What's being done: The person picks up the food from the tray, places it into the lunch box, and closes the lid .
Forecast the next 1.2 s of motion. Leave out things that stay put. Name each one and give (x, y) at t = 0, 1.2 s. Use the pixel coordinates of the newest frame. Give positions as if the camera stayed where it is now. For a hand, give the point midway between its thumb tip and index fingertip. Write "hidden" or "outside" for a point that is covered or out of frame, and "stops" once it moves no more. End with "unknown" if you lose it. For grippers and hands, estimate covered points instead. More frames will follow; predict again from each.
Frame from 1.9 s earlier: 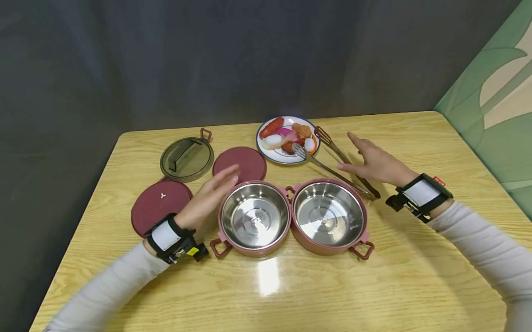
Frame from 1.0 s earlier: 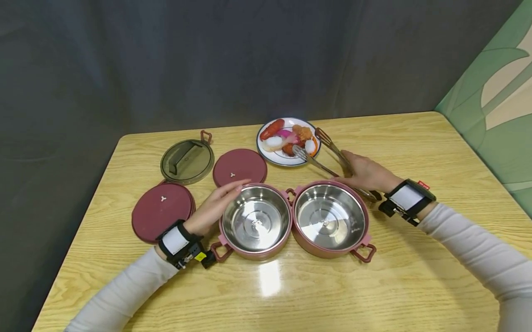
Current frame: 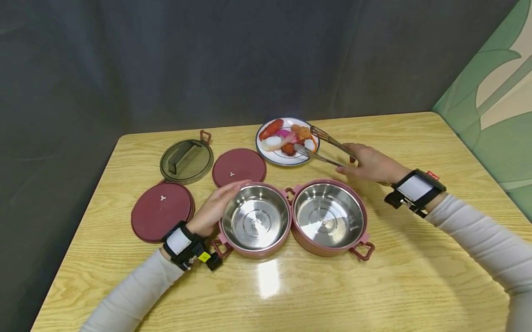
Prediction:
metal tongs: (339, 156) (323, 111)
right hand: (344, 157) (324, 112)

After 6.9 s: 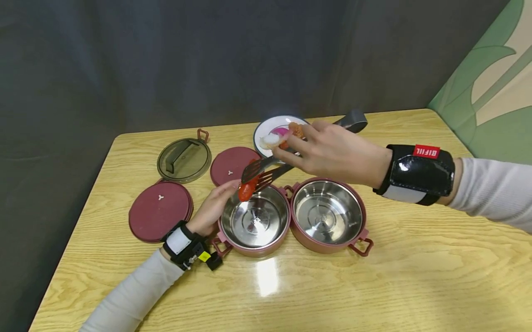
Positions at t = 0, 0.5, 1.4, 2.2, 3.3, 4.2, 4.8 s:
metal tongs: (301, 152) (297, 168) (284, 185) (278, 190) (271, 190) stops
red sausage: (249, 185) (246, 201) (244, 216) (243, 220) stops
right hand: (301, 155) (294, 171) (283, 185) (276, 191) (271, 191) stops

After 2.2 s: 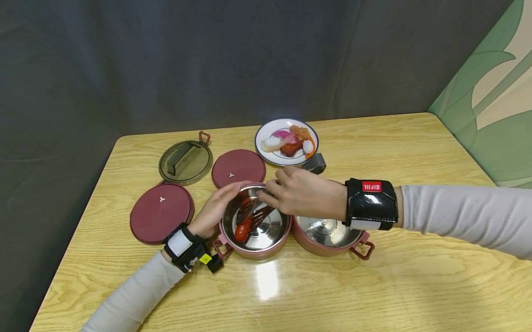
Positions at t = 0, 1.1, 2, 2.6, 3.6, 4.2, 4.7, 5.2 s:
metal tongs: (279, 192) (273, 192) (272, 192) (272, 192) (289, 182) (307, 167) (310, 159) (316, 142)
right hand: (278, 193) (273, 193) (273, 192) (273, 193) (289, 184) (309, 165) (308, 156) (311, 142)

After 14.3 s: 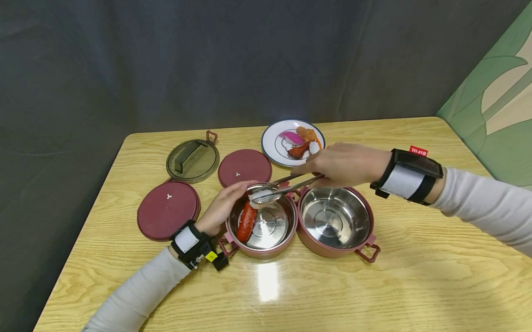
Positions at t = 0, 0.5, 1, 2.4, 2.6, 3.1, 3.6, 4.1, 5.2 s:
metal tongs: (306, 176) (307, 177) (306, 178) (304, 189) (305, 189) (306, 189) (307, 191) (306, 197) (308, 213)
white sushi piece: (263, 197) (265, 200) (266, 202) (269, 214) (269, 214) (271, 214) (269, 208) (267, 205) (266, 204)
right hand: (310, 184) (312, 187) (311, 187) (310, 195) (310, 195) (311, 197) (314, 196) (314, 195) (305, 206)

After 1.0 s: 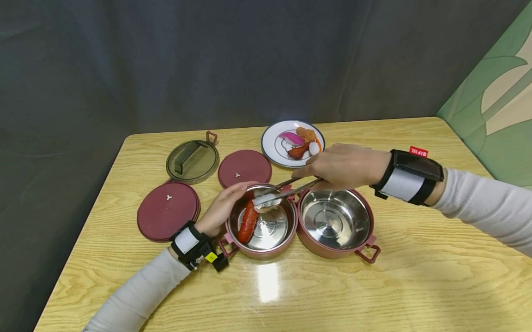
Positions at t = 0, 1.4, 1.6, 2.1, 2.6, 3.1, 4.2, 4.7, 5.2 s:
metal tongs: (306, 179) (304, 190) (305, 190) (306, 190) (307, 192) (307, 198) (308, 213) (306, 211) (309, 209)
white sushi piece: (266, 203) (269, 215) (269, 215) (271, 215) (269, 209) (267, 206) stops
right hand: (311, 187) (310, 196) (310, 195) (311, 197) (314, 197) (314, 196) (305, 207) (304, 205) (306, 202)

